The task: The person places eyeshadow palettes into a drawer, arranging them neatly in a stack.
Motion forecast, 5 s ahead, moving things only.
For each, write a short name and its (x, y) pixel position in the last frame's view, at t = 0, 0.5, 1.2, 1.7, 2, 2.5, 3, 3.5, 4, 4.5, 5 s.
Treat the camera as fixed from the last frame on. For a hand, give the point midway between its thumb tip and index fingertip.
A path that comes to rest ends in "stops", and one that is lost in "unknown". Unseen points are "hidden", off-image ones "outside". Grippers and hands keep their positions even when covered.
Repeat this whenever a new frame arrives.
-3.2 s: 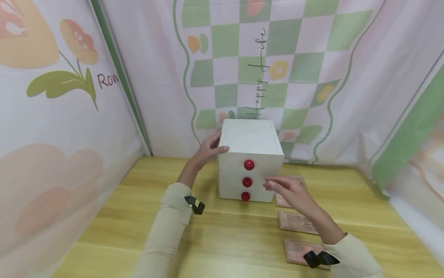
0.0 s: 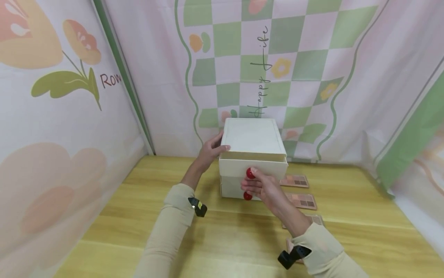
white drawer with red knob: (253, 165) (253, 166) (253, 169) (254, 172) (254, 174) (255, 177) (255, 180) stops
right hand: (258, 173) (258, 177) (258, 182) (258, 188) (258, 193) (259, 199) (258, 206) (258, 210) (263, 213) (289, 221) (317, 212)

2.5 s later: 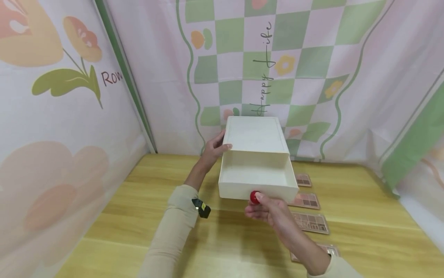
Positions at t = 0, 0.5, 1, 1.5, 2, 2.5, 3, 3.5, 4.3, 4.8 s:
right hand: (262, 199) (260, 206) (260, 211) (265, 213) (292, 222) (321, 213) (337, 192) (336, 188) (317, 178) (311, 179)

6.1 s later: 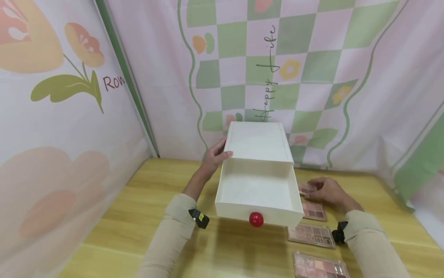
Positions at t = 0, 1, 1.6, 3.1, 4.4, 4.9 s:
pink eyeshadow palette: (302, 188) (309, 179) (315, 174) (322, 166) (316, 164) (305, 167)
right hand: (316, 190) (324, 180) (334, 177) (344, 169) (340, 168) (328, 172)

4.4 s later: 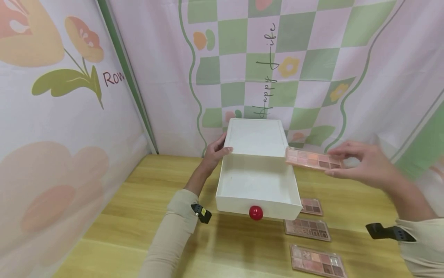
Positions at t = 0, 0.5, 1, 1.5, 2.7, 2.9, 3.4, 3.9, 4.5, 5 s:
pink eyeshadow palette: (314, 160) (303, 162) (292, 166) (279, 169) (253, 177) (250, 179) (246, 183) (246, 184) (246, 185) (247, 188)
right hand: (337, 164) (325, 167) (314, 170) (301, 172) (274, 180) (270, 182) (265, 185) (264, 186) (265, 188) (267, 183)

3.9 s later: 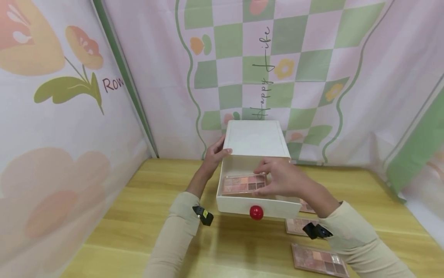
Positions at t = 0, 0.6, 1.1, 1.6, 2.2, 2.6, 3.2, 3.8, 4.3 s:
right hand: (263, 186) (264, 188) (265, 182) (275, 182) (287, 179) (296, 181) (307, 180) (317, 183) (323, 183)

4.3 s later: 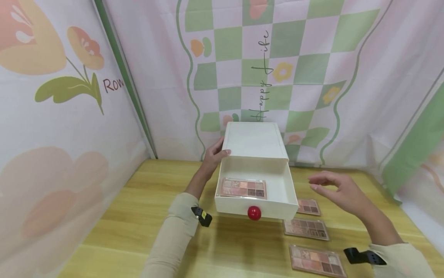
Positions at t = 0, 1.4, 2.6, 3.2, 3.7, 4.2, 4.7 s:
right hand: (320, 184) (321, 198) (318, 207) (319, 207) (321, 207) stops

